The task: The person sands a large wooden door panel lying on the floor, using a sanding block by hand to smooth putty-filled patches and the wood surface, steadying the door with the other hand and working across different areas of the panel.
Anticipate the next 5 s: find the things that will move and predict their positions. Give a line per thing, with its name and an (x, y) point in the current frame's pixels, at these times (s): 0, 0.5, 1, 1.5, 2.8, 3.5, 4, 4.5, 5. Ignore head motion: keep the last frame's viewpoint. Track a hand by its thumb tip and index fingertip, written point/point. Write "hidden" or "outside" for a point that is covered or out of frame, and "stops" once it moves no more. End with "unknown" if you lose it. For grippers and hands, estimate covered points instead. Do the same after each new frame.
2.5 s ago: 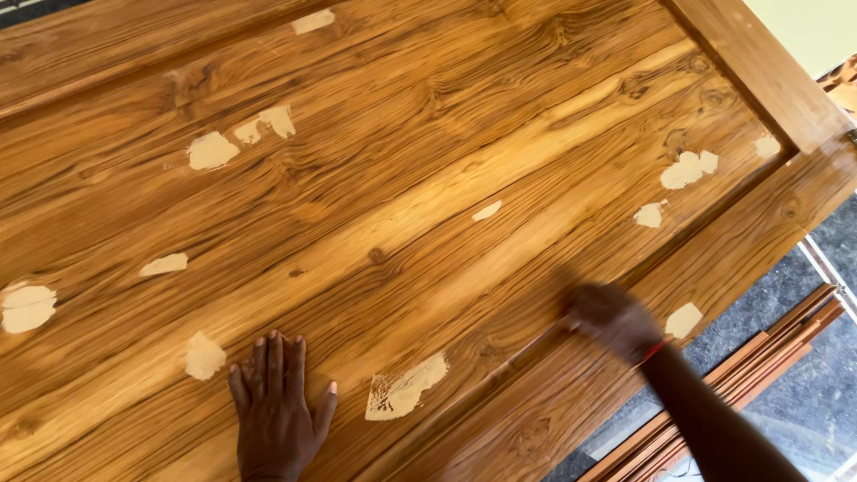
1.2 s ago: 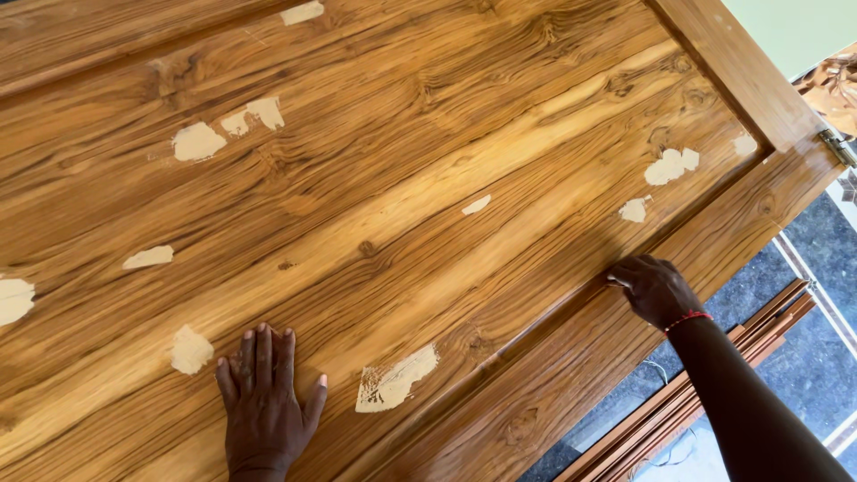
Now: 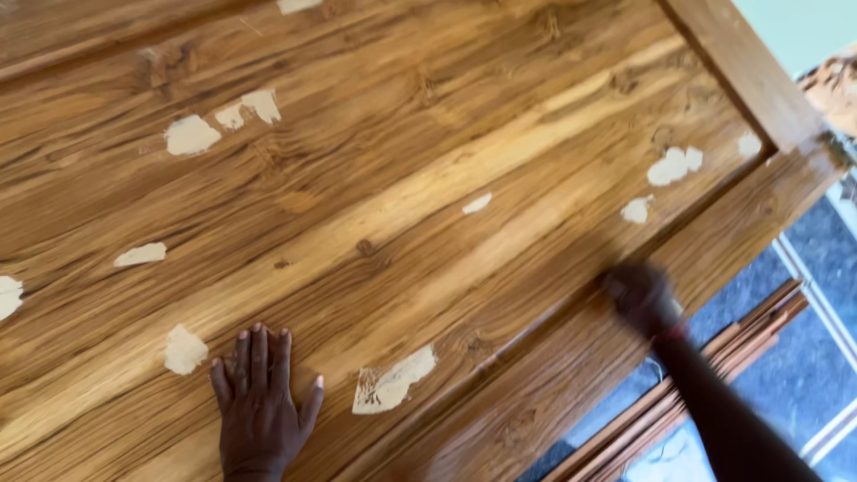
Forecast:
small reddish sanding block: (616, 285) (600, 294) (580, 326) (570, 326) (544, 345) (501, 371) (502, 364) hidden hidden
left hand: (317, 379)/(278, 330) (318, 376)/(278, 328) (321, 373)/(281, 325) (322, 373)/(282, 325) (322, 372)/(283, 325) (322, 373)/(282, 325) (324, 366)/(285, 321) (305, 385)/(282, 335) outside/(151, 472)
right hand: (594, 279)/(595, 270) (579, 298)/(579, 283) (569, 338)/(556, 308) (559, 328)/(551, 315) (535, 350)/(525, 330) (492, 386)/(487, 363) (486, 384)/(480, 368) (433, 412)/(428, 384) outside

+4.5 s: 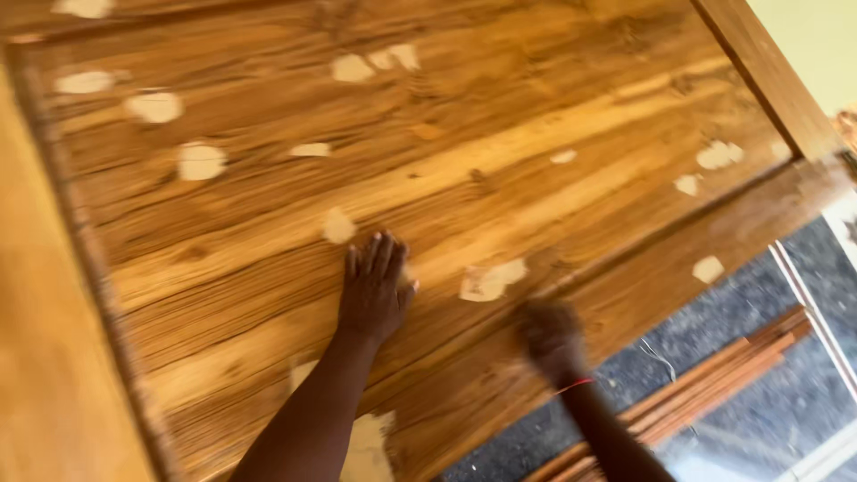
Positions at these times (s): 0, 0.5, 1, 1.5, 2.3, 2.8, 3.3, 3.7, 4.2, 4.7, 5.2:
left hand: (416, 283)/(401, 241) (298, 370)/(299, 324) (276, 371)/(282, 334) (273, 359)/(278, 339) (152, 470)/(128, 422) (161, 470)/(137, 416) (152, 469)/(125, 411) (159, 473)/(136, 413) outside/(178, 423) outside/(188, 418) outside/(188, 419)
right hand: (518, 318)/(513, 298) (422, 380)/(415, 362) (344, 418)/(336, 399) (314, 435)/(306, 425) (398, 418)/(421, 371) (341, 440)/(369, 382) outside/(284, 442) outside outside outside outside

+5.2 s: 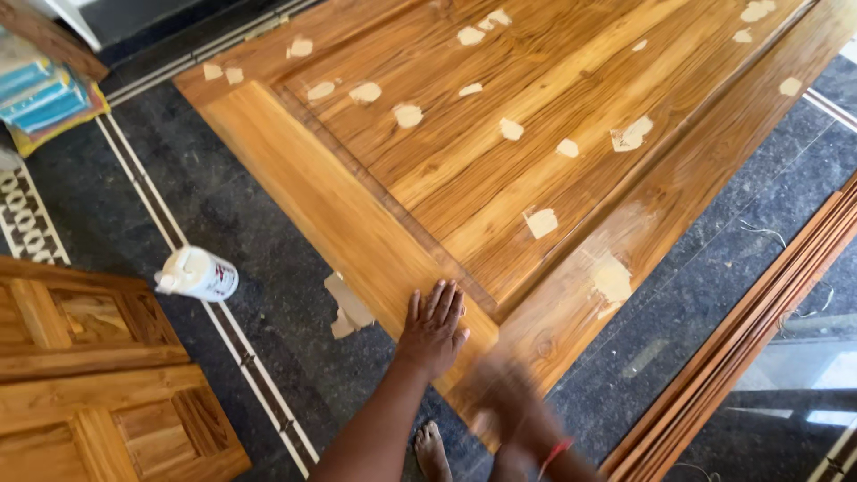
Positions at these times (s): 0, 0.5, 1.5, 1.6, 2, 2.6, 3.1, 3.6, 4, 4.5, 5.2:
small reddish sanding block: (487, 375) (499, 363) (519, 418) (497, 426) (496, 426) (474, 423) (453, 410) (463, 422) (456, 416) (490, 438) (503, 425)
right hand: (460, 420)/(468, 366) (469, 402)/(468, 360) (496, 443)/(495, 399) (493, 452)/(489, 407) (497, 457)/(481, 416) (477, 457)/(462, 423) (478, 456)/(460, 419) (488, 463)/(465, 427) (478, 454)/(457, 419) (481, 469)/(471, 437) (486, 439)/(504, 391)

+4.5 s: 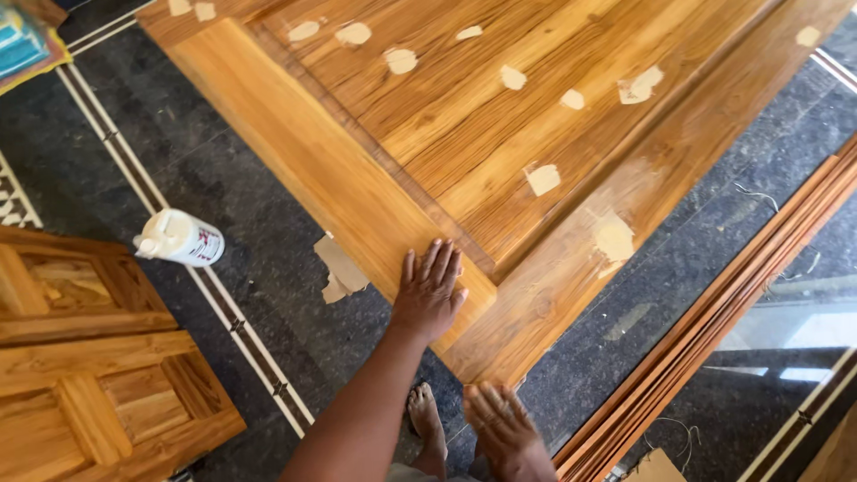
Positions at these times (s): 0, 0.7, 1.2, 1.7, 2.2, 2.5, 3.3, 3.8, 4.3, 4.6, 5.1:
small reddish sanding block: (485, 395) (498, 382) (520, 367) (561, 310) (572, 282) (603, 250) (596, 311) (584, 290) (561, 288) (645, 178) (594, 274)
left hand: (467, 288)/(457, 246) (465, 290)/(455, 246) (462, 294)/(451, 250) (491, 290)/(477, 244) (478, 258)/(479, 228) (475, 220)/(472, 189) (485, 232)/(471, 193) stops
right hand: (475, 425)/(465, 394) (481, 396)/(499, 349) (469, 377)/(505, 323) (522, 314)/(552, 278) (531, 288)/(557, 252) (572, 255)/(597, 220) (568, 307)/(590, 280) (554, 293)/(578, 259) (532, 292)/(551, 245) (575, 208)/(620, 168) (584, 291)/(583, 267)

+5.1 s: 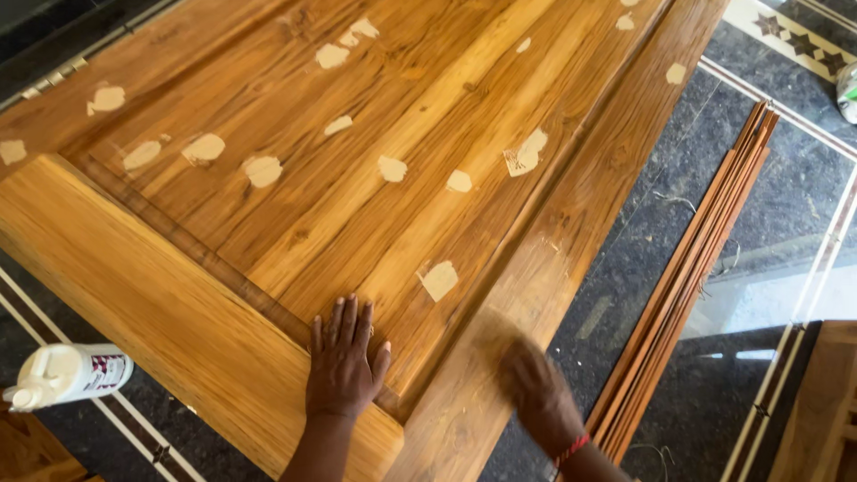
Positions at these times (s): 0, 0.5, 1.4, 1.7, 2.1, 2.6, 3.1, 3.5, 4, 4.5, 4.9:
small reddish sanding block: (516, 356) (539, 372) (522, 387) (515, 391) (508, 390) (510, 372) (528, 351) (515, 367) (498, 363) (503, 337) (488, 339)
right hand: (509, 377)/(503, 351) (522, 395)/(517, 359) (515, 397)/(518, 380) (503, 412)/(514, 382) (472, 414)/(515, 374) (463, 407)/(511, 351) (475, 379)/(526, 334) (458, 397)/(514, 336) (440, 397)/(490, 335) (445, 365)/(499, 305) (430, 376)/(483, 315)

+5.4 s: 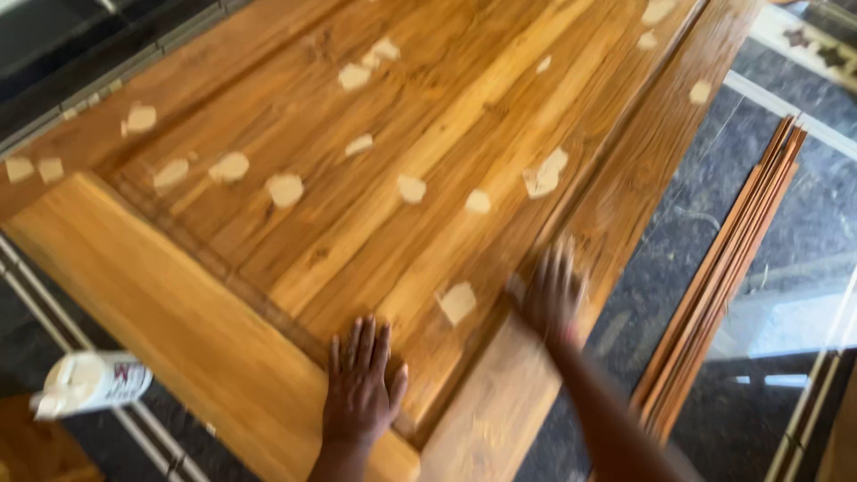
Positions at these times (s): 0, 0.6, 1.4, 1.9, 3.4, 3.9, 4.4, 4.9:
small reddish sanding block: (554, 257) (575, 216) (601, 243) (613, 250) (617, 245) (558, 345) (557, 341) (551, 311)
right hand: (486, 277)/(541, 231) (517, 220)/(565, 185) (545, 248)/(597, 211) (563, 242)/(617, 216) (566, 241)/(618, 214) (511, 368)/(554, 326) (505, 375)/(550, 331) (493, 333)/(542, 288)

